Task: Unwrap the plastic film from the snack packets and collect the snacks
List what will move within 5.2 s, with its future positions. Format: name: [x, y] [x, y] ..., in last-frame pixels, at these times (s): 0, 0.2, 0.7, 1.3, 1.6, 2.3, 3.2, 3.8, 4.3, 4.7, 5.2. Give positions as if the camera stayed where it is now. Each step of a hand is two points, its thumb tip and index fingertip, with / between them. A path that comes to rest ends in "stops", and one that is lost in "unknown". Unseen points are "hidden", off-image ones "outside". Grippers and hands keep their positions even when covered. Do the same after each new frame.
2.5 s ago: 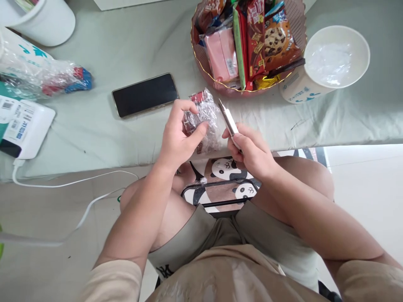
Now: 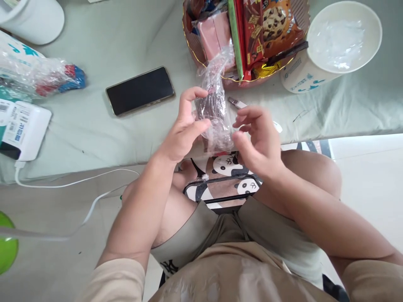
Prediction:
red and brown snack packets: [206, 113] [214, 116] [186, 106] [232, 120] [232, 121] [220, 119] [196, 110] [211, 112] [205, 115] [202, 118] [211, 123]
clear plastic film: [208, 101] [216, 103] [188, 103] [236, 117] [235, 119] [230, 112] [228, 122] [225, 127] [212, 136] [221, 119] [206, 123]
right hand: [230, 132]/[232, 113] [221, 140]/[217, 130] [234, 145]/[236, 146] [220, 131]/[234, 110] [219, 131]/[231, 112] [226, 129]/[224, 115] [255, 107]/[261, 119] [258, 120]/[254, 128] [248, 123]/[252, 133] [264, 108]/[269, 116] [226, 132]/[223, 126]

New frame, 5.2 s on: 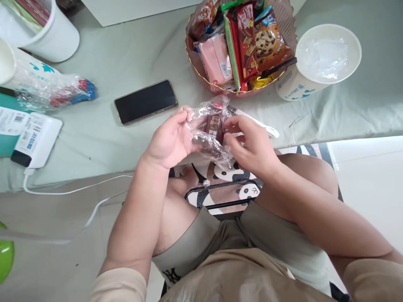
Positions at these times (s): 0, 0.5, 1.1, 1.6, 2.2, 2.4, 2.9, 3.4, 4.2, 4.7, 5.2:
red and brown snack packets: [213, 130] [233, 129] [247, 130] [227, 135] [250, 130] [251, 127] [312, 106] [282, 73] [240, 29] stops
clear plastic film: [208, 130] [217, 128] [222, 130] [210, 146] [195, 131] [185, 130] [184, 131] [189, 129] [185, 132] [190, 163] [210, 145]
left hand: [191, 110]/[192, 122] [191, 118]/[190, 132] [193, 113]/[190, 127] [203, 120]/[203, 138] [118, 75]/[145, 119] [73, 83]/[130, 125] [121, 76]/[133, 124] [101, 66]/[130, 119] [102, 71]/[132, 118] [154, 101]/[152, 130] [150, 82]/[163, 108]
right hand: [227, 138]/[224, 132] [221, 142]/[235, 109] [229, 128]/[241, 107] [221, 151]/[218, 116] [243, 127]/[239, 112] [256, 116]/[251, 109] [334, 87]/[331, 84] unknown

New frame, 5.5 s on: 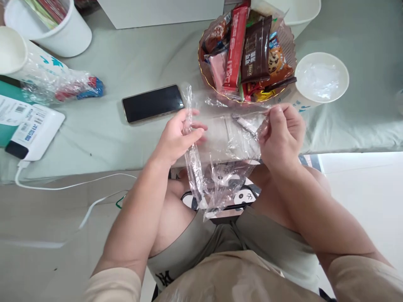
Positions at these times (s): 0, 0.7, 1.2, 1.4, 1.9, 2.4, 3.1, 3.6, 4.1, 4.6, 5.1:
clear plastic film: [224, 153] [229, 112] [235, 120] [231, 120] [222, 125] [219, 141] [201, 118] [224, 134] [227, 155] [222, 150] [199, 157]
left hand: [204, 129]/[198, 113] [179, 108]/[177, 117] [184, 134]/[183, 114] [178, 125]/[179, 119] [141, 102]/[145, 102] [169, 110]/[156, 102] [159, 112]/[139, 94] [183, 129]/[175, 112] [161, 144]/[158, 135] [160, 144]/[153, 145] [142, 111]/[136, 127]
right hand: [277, 102]/[265, 118] [305, 95]/[299, 104] [314, 94]/[308, 97] [318, 86]/[317, 82] [287, 105]/[311, 75] [276, 111]/[293, 80] [254, 135]/[277, 92] [291, 120]/[298, 103] unknown

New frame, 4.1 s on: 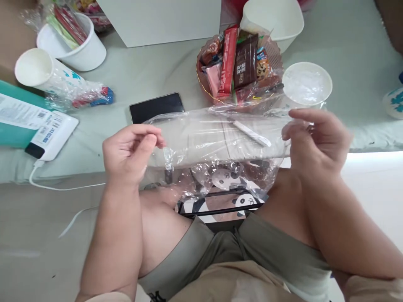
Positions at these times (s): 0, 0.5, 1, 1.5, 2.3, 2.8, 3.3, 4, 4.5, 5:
clear plastic film: [220, 151] [215, 145] [196, 155] [197, 180] [215, 151] [228, 129] [226, 138] [225, 170] [228, 149] [224, 142]
left hand: [162, 141]/[159, 132] [161, 141]/[154, 142] [146, 113]/[140, 128] [199, 140]/[190, 149] [174, 116]/[180, 119] [218, 146]/[208, 145] [213, 168]/[196, 127] [222, 176]/[215, 143] [216, 152]/[207, 139] [208, 151]/[202, 141]

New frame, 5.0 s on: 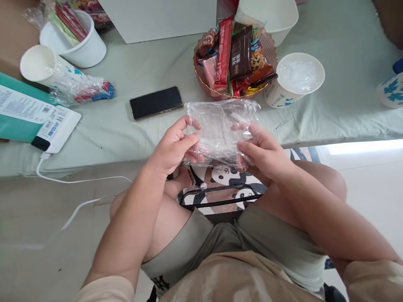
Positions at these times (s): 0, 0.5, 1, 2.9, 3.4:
clear plastic film: [220, 133] [219, 147] [217, 153] [293, 81] [293, 81]
left hand: [204, 139]/[199, 130] [203, 139]/[197, 138] [204, 144]/[205, 127] [209, 103]/[206, 89] [223, 100]/[208, 97]
right hand: [232, 144]/[229, 133] [236, 139]/[242, 147] [225, 163]/[230, 165] [293, 85]/[282, 86] [283, 94]/[287, 87]

